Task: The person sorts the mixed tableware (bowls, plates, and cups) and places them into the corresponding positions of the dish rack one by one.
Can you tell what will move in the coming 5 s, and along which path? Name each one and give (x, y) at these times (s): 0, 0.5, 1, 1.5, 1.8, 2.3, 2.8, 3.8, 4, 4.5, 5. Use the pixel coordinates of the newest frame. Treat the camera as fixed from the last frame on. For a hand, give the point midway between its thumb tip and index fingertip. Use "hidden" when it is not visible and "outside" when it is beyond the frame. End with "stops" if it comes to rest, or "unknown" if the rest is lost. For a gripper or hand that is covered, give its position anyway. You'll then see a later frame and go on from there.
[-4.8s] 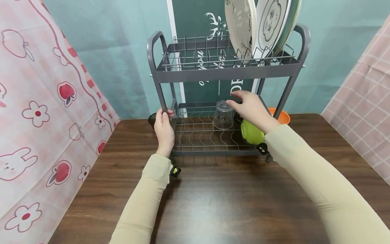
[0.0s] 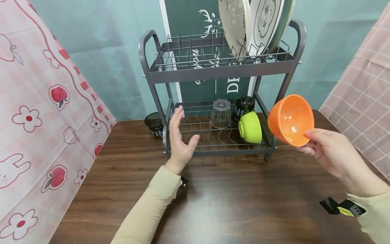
orange bowl: (279, 126) (248, 145) (238, 150) (230, 142) (224, 135) (221, 132) (222, 130) stops
left hand: (193, 122) (236, 145) (237, 151) (230, 142) (225, 135) (225, 130) (228, 126) stops

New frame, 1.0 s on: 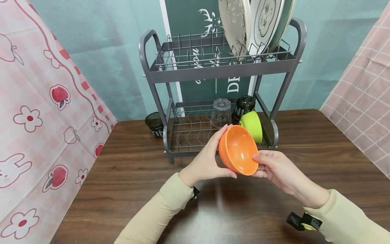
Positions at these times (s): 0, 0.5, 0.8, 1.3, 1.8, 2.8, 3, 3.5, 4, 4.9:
orange bowl: (238, 150) (231, 141) (225, 135) (222, 131) (222, 129) stops
left hand: (238, 151) (231, 141) (226, 135) (226, 129) (228, 126) (230, 126) (232, 127) (232, 127) (231, 126) (217, 126)
right hand: (254, 160) (262, 141) (280, 120) (297, 89) (289, 81) stops

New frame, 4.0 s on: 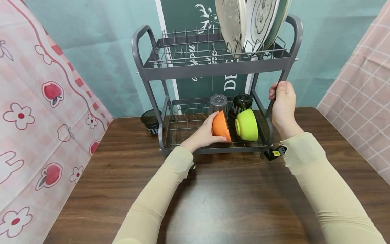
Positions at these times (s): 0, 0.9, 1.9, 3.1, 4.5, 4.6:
left hand: (227, 125) (212, 124) (153, 117) (147, 119) stops

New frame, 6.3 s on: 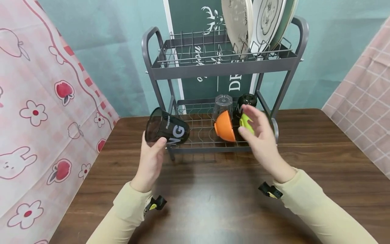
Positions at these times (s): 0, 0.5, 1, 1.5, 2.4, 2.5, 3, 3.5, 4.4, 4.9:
dark translucent cup with lettering: (167, 129) (192, 133) (196, 133) (214, 115) (222, 114) (222, 112) (213, 103) (204, 97) (196, 110) (199, 114)
left hand: (163, 127) (186, 136) (190, 135) (175, 133) (163, 102) (164, 101) stops
right hand: (248, 116) (215, 140) (214, 138) (231, 123) (239, 120) (239, 118) (230, 105) (214, 94) (198, 100) (199, 103)

